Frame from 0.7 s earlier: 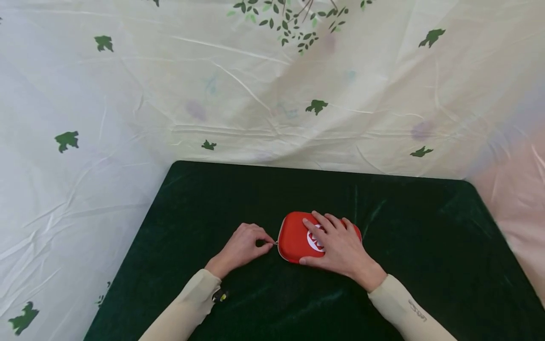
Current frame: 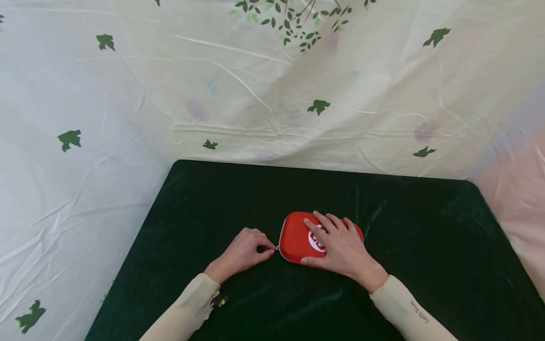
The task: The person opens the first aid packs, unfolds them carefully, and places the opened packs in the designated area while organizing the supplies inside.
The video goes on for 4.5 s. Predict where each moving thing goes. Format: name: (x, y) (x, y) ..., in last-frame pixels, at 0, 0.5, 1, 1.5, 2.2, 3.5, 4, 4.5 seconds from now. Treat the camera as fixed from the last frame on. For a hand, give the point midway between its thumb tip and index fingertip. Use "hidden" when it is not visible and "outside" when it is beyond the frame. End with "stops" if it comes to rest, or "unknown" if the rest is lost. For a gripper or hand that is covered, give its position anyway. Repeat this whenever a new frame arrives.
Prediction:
red zippered first aid case: (319, 240) (320, 239) (320, 240) (319, 240) (320, 241) (319, 241) (308, 238) (303, 235)
left hand: (276, 252) (277, 258) (281, 267) (286, 272) (287, 239) (297, 223) (282, 229) (276, 237)

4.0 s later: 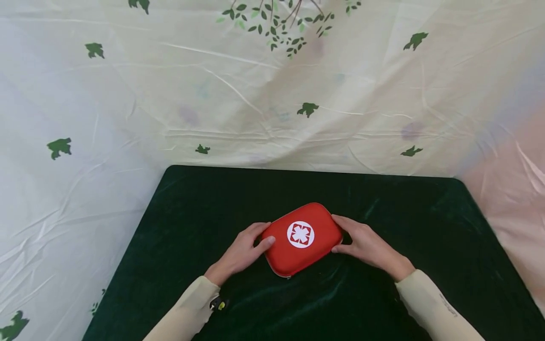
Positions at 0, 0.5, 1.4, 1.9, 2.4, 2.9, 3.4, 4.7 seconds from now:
left hand: (275, 231) (269, 238) (271, 254) (270, 261) (268, 250) (269, 231) (271, 227) (291, 215)
right hand: (332, 232) (328, 221) (319, 212) (314, 211) (315, 210) (315, 218) (316, 224) (314, 224)

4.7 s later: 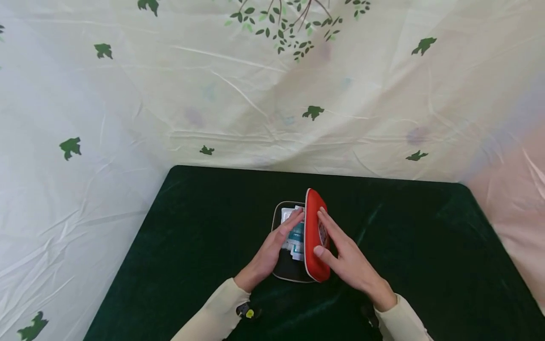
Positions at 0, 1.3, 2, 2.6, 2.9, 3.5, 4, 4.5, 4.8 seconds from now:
red zippered first aid case: (302, 239) (321, 242) stops
teal and white wipe packet: (296, 227) (296, 227) (296, 227) (296, 227) (296, 227) (296, 227) (312, 231) (316, 232) (322, 230)
left hand: (296, 218) (287, 233) unknown
right hand: (318, 227) (363, 227) (369, 231) (366, 231) (352, 225) (322, 222) (321, 221) (324, 223) (332, 221)

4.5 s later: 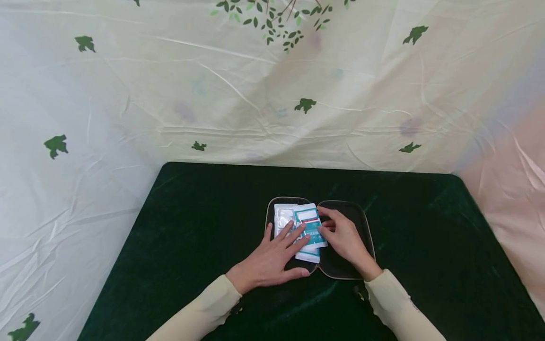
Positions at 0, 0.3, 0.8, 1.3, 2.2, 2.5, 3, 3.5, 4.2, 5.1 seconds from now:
teal and white wipe packet: (310, 226) (316, 225) (333, 224) (351, 228) (362, 229) (360, 228) (356, 228) (351, 227) (345, 228) (340, 228)
right hand: (319, 217) (326, 216) (344, 215) (363, 219) (373, 221) (371, 220) (366, 220) (362, 218) (356, 219) (351, 220)

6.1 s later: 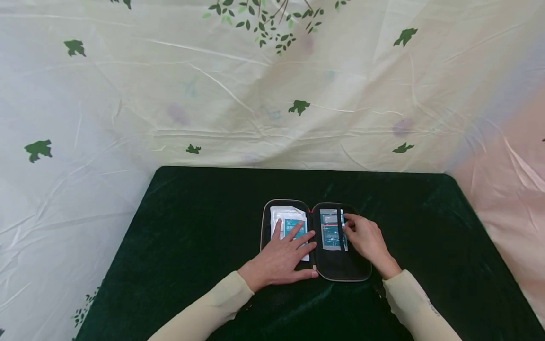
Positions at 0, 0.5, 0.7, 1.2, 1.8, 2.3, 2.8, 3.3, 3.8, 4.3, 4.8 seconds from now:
right hand: (345, 220) (343, 219) (343, 219) (343, 221) (341, 218) (327, 220) (313, 225) stops

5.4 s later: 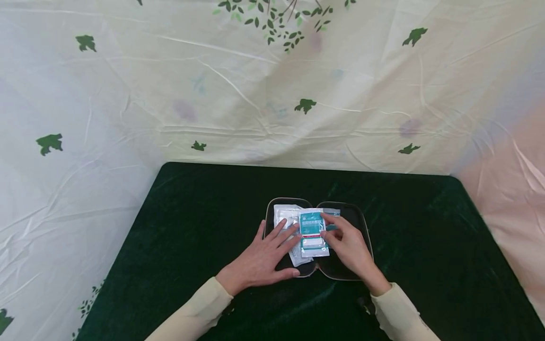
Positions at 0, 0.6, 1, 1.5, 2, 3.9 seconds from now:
teal and white wipe packet: (313, 233) (326, 227) (335, 228) (346, 229) (358, 227) (358, 230)
left hand: (302, 252) (307, 247) (316, 252) (321, 257) (322, 259) unknown
right hand: (322, 224) (336, 219) (346, 220) (358, 219) (368, 217) (366, 219)

